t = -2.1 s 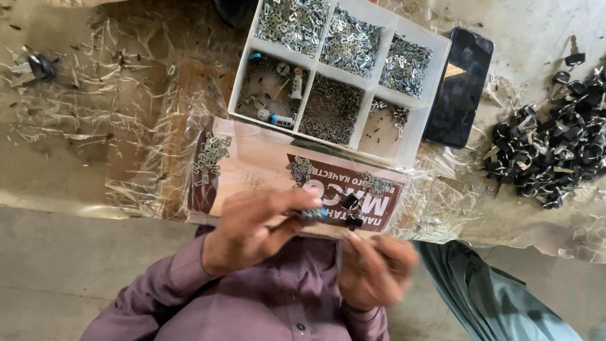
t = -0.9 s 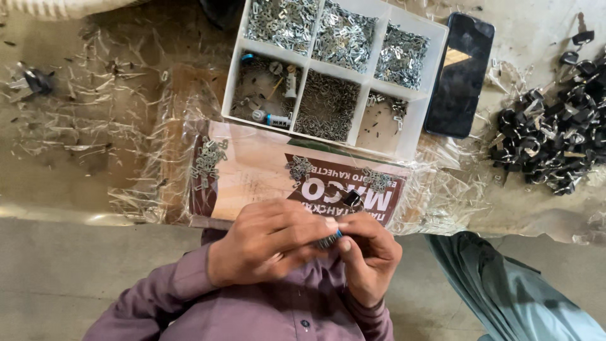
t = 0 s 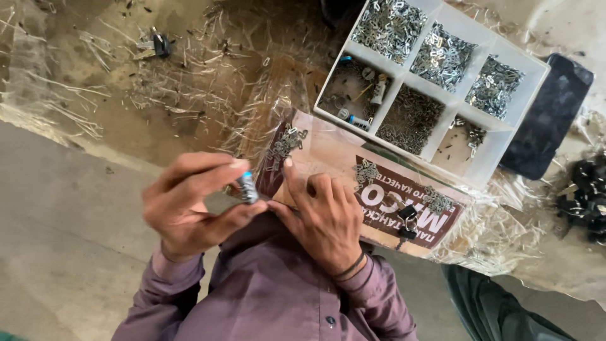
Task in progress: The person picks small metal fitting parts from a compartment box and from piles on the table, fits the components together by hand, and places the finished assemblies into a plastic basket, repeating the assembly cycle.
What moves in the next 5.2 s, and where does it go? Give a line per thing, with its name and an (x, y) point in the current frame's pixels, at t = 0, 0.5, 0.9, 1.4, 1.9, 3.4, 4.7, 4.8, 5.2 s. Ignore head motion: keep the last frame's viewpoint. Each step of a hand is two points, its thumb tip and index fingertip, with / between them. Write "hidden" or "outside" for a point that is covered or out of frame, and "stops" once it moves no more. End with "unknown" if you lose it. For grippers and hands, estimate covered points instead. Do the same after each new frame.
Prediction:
blue-capped lock cylinder: (248, 188) (371, 239) (346, 254) (337, 260) hidden (320, 248) hidden hidden hidden
black-headed keys on a ring: (407, 223) (407, 223) (407, 223) (407, 223) (407, 223) (339, 246) hidden hidden hidden
left hand: (260, 203)/(239, 164) (366, 257)/(375, 219) (340, 271)/(352, 236) (331, 282)/(345, 244) (321, 267)/(346, 244) (308, 253)/(316, 236) (280, 226)/(276, 205) (282, 229)/(279, 210) (288, 226)/(282, 206)
right hand: (279, 206)/(293, 168) (385, 240)/(399, 239) (350, 257)/(366, 260) (341, 260)/(355, 264) (347, 252)/(359, 238) (332, 252)/(341, 236) (309, 249)/(335, 236) (309, 249)/(335, 234) (301, 243)/(333, 219)

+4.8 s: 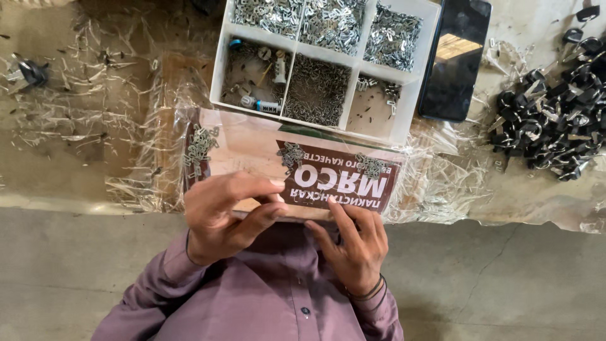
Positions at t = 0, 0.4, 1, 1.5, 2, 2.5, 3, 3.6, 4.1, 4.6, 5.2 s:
blue-capped lock cylinder: hidden hidden hidden hidden hidden (324, 124) (337, 132) (329, 113) (322, 97) (313, 84) (302, 67)
pale lock cylinder with blue end: (267, 106) (267, 106) (267, 106) (267, 106) (276, 93) (267, 77) (267, 77) hidden hidden hidden hidden
left hand: (279, 202)/(271, 183) (284, 197)/(273, 178) (276, 175)/(266, 154) (265, 131)/(271, 108) (269, 107)/(265, 93) (300, 158)/(314, 124) (331, 164)/(347, 113) (315, 99)/(314, 47) (317, 113)/(316, 71) (321, 113)/(325, 81) (308, 88)/(295, 46)
right hand: (312, 223)/(333, 200) (302, 219)/(328, 185) (306, 217)/(340, 181) (332, 211)/(373, 172) (297, 266)/(297, 235) (339, 157)/(348, 127) (347, 152)/(355, 125) (344, 77)/(349, 71) (342, 107)/(339, 100) (337, 105)/(342, 98) (340, 85)/(349, 87)

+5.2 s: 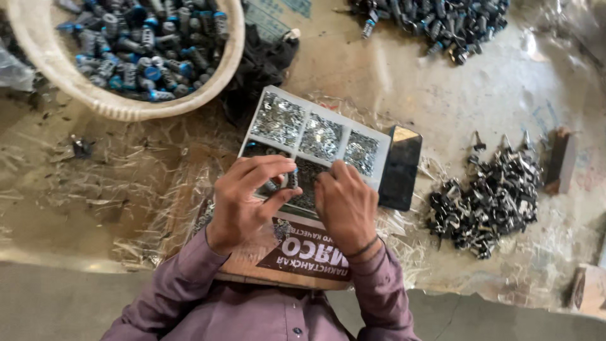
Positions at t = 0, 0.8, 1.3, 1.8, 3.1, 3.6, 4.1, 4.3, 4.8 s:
blue-capped lock cylinder: (293, 177) (297, 182) (295, 185) hidden (297, 191) stops
left hand: (295, 190)/(290, 165) (300, 195)/(294, 170) (295, 194)/(296, 170) (295, 196)/(301, 179) (299, 204)/(292, 177) (298, 204)/(294, 180) (298, 205)/(296, 181) (299, 202)/(299, 180) (300, 199)/(302, 179)
right hand: (316, 182)/(322, 184) (319, 190)/(319, 184) (308, 190)/(307, 183) (307, 193)/(309, 189) (312, 188)/(311, 192) (308, 190)/(311, 191) (319, 189)/(317, 191) (313, 194)/(312, 188) (308, 190)/(313, 187)

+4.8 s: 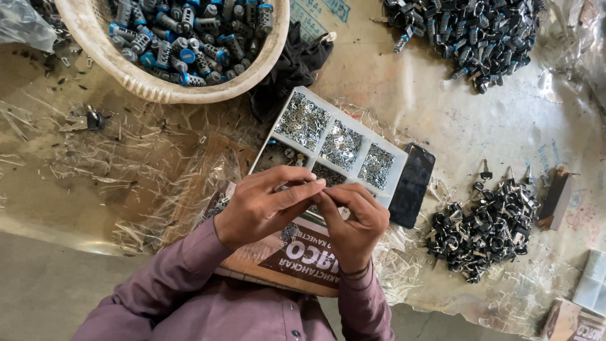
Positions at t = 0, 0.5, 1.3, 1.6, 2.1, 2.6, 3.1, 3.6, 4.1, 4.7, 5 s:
blue-capped lock cylinder: (316, 194) (316, 193) (314, 196) (314, 196) (312, 196) (313, 191) (315, 199) hidden hidden (327, 201) (324, 198)
black-headed keys on a ring: (486, 175) (486, 175) (486, 175) (486, 175) (486, 175) (486, 175) (486, 175) (486, 175) (486, 175) (495, 179) (500, 189)
left hand: (314, 202)/(323, 182) (313, 200)/(318, 179) (313, 204)/(318, 180) (312, 205)/(318, 181) (314, 204)/(317, 182) (314, 203)/(317, 179) (313, 211)/(316, 184) (313, 208)/(319, 185) (312, 212)/(314, 189) (322, 213)/(330, 191) (316, 209)/(323, 187)
right hand: (321, 192)/(327, 191) (325, 195)/(336, 184) (327, 197)/(344, 177) (326, 197)/(343, 178) (334, 192)/(345, 180) (339, 179)/(344, 177) (326, 201)/(325, 197) (325, 201)/(328, 197) (323, 208)/(324, 188) (477, 179)/(508, 176) (490, 178)/(496, 177)

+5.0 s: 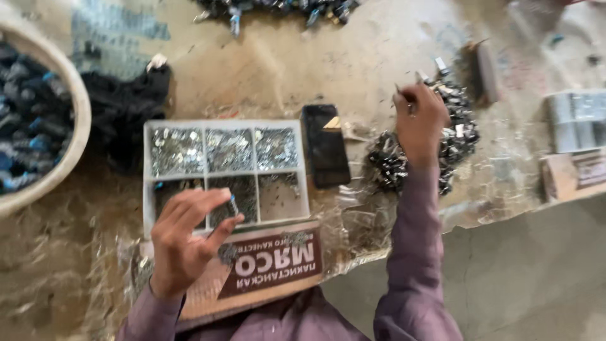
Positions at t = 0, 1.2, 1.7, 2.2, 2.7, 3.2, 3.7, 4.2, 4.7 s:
blue-capped lock cylinder: (233, 206) (272, 289) (283, 295) (276, 296) (152, 306) (148, 303) (158, 307) (244, 303) (260, 300)
black-headed keys on a ring: (405, 98) (353, 211) stops
left hand: (234, 219)/(223, 198) (275, 306)/(269, 276) (283, 312)/(281, 281) (273, 311)/(273, 283) (170, 320)/(140, 297) (165, 312)/(132, 291) (173, 316)/(142, 294) (247, 321)/(240, 291) (260, 315)/(251, 286)
right hand: (394, 93)/(400, 89) (293, 299)/(296, 278) (310, 279)/(314, 277) (291, 294)/(293, 286) (208, 316)/(204, 289) (202, 318)/(194, 287) (205, 320)/(198, 295) (281, 286)/(284, 281) (273, 293)/(277, 288)

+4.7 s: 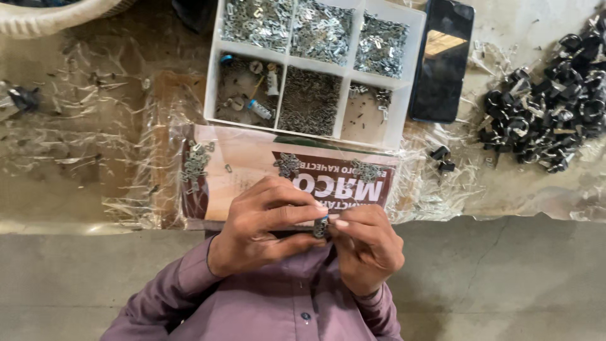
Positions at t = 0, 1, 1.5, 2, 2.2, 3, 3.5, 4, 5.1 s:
blue-capped lock cylinder: (321, 227) (330, 228) (329, 226) (331, 224) (335, 225) (340, 229) (332, 227) (337, 235) (337, 233)
left hand: (317, 242)/(319, 210) (323, 245)/(331, 212) (322, 240)/(333, 211) (325, 242)/(333, 209) (330, 243)/(338, 210) (335, 246)/(344, 215) (328, 244)/(334, 211) (333, 253)/(340, 220) (328, 245)/(339, 222)
right hand: (331, 223)/(342, 220) (339, 222)/(348, 221) (338, 225)/(341, 219) (337, 228)/(371, 196) (330, 233)/(371, 188) (349, 209)/(357, 203) (336, 234)/(365, 203) (371, 249)/(377, 246) (344, 238)/(351, 231)

